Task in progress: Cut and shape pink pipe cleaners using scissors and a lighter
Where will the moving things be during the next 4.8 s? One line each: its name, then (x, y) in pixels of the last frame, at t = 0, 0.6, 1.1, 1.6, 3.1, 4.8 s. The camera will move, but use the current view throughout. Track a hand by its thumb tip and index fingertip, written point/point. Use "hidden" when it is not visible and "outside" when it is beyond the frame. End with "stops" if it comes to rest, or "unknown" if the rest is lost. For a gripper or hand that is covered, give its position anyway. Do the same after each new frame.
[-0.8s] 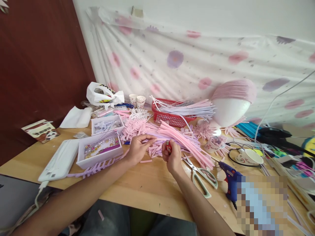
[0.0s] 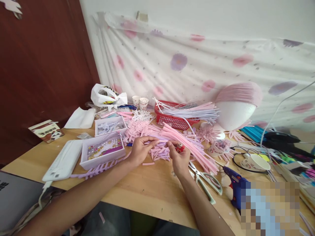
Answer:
red lighter: (180, 149) (180, 147) (180, 148) (179, 147) (174, 146) (154, 228)
pink pipe cleaner branch: (158, 141) (159, 141) (158, 141) (158, 142) (151, 151) (156, 141)
left hand: (160, 142)/(160, 140) (160, 143)/(160, 141) (162, 142)/(160, 141) (162, 142)/(160, 143) (148, 157)/(151, 160) (160, 147)/(158, 144)
right hand: (169, 142)/(167, 146) (170, 141)/(169, 145) (169, 142)/(167, 144) (170, 142)/(168, 149) (166, 146)/(168, 153) (151, 198)/(146, 201)

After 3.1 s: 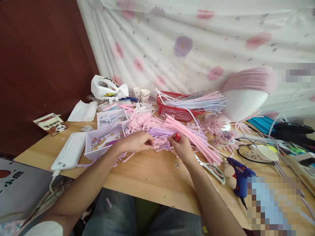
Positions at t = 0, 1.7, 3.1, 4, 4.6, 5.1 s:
red lighter: (177, 138) (157, 213) (173, 139) (178, 138) (183, 137) (181, 137)
pink pipe cleaner branch: (154, 142) (158, 133) (159, 130) (160, 131) stops
left hand: (150, 148)/(153, 151) (163, 138)/(161, 135) (161, 132)/(160, 130) (162, 132)/(160, 131) (163, 132)/(161, 134) (163, 132)/(160, 137)
right hand: (168, 138)/(171, 144) (154, 186)/(149, 189) (173, 131)/(169, 141) unknown

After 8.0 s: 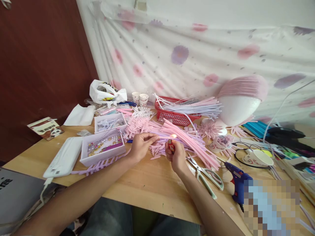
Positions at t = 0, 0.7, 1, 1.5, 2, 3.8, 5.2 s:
red lighter: hidden (172, 146) (173, 147) (172, 147) (182, 143) hidden (167, 176)
pink pipe cleaner branch: (158, 137) (158, 137) (159, 137) (159, 138) (160, 138) (158, 160) (155, 152)
short pink pipe cleaner piece: hidden hidden hidden hidden hidden (182, 160) (156, 174)
left hand: (161, 137)/(159, 138) (160, 139)/(159, 137) (160, 140)/(159, 138) (161, 140)/(160, 139) (161, 140)/(160, 138) (157, 162)/(154, 159) (152, 153)/(151, 155)

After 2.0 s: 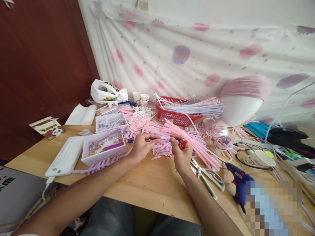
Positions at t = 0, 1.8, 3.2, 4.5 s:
red lighter: (183, 144) hidden (168, 176) (192, 169)
pink pipe cleaner branch: (160, 138) (158, 160) (155, 152) (162, 150)
short pink pipe cleaner piece: hidden (182, 160) (156, 174) (178, 168)
left hand: (162, 140)/(161, 138) (158, 162)/(154, 159) (153, 153)/(151, 155) (161, 153)/(162, 156)

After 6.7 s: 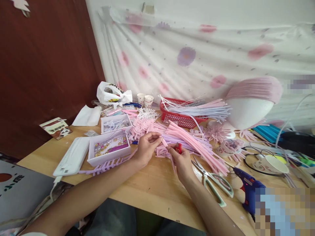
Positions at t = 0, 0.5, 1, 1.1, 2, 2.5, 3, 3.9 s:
red lighter: (178, 149) (185, 146) (177, 152) (176, 151) (173, 179) stops
white-handled scissors: (210, 179) (210, 179) (210, 179) (210, 179) (208, 177) (209, 180) (215, 204) (186, 196)
pink pipe cleaner branch: (161, 139) (162, 147) (167, 150) (167, 150) (164, 144) (167, 146) (172, 152) (178, 170)
short pink pipe cleaner piece: (170, 152) (174, 148) hidden hidden hidden hidden (182, 154) (196, 178)
left hand: (164, 138)/(161, 136) (162, 148)/(166, 147) (169, 151)/(170, 150) (168, 151)/(169, 151) (166, 143)/(166, 144) (170, 147)/(169, 148) (177, 154)/(174, 157) (180, 175)/(181, 179)
right hand: (167, 146)/(168, 150) (172, 145)/(174, 148) (173, 150)/(174, 157) (172, 151)/(174, 157) (200, 178)/(200, 170) (212, 185)/(208, 172) (202, 203)/(201, 180) (177, 188)/(175, 178)

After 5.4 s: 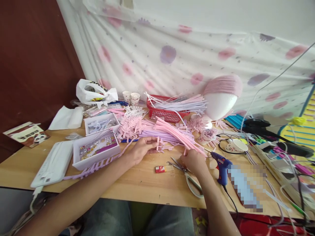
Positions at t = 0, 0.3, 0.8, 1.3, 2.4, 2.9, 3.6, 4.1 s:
white-handled scissors: (188, 176) (188, 176) (188, 176) (188, 176) (187, 174) (193, 175) (173, 168) (171, 169)
pink pipe cleaner branch: (157, 144) (159, 146) (157, 147) (159, 148) (159, 146) (159, 145) (161, 147) (161, 154)
short pink pipe cleaner piece: (186, 151) (165, 139) (160, 139) (163, 141) (165, 143) (165, 142) (168, 145) (172, 152)
left hand: (161, 144)/(160, 141) (164, 147)/(162, 145) (163, 147)/(162, 146) (164, 150)/(162, 151) (163, 148)/(160, 152) (163, 145)/(160, 151) (166, 146)/(161, 154) (169, 154)/(164, 160)
right hand: (185, 159)/(184, 162) (166, 146)/(166, 153) (161, 146)/(158, 148) (164, 144)/(162, 146) (191, 186)/(186, 173) (198, 176)/(193, 164) (163, 173)/(170, 158) (162, 165)/(163, 161)

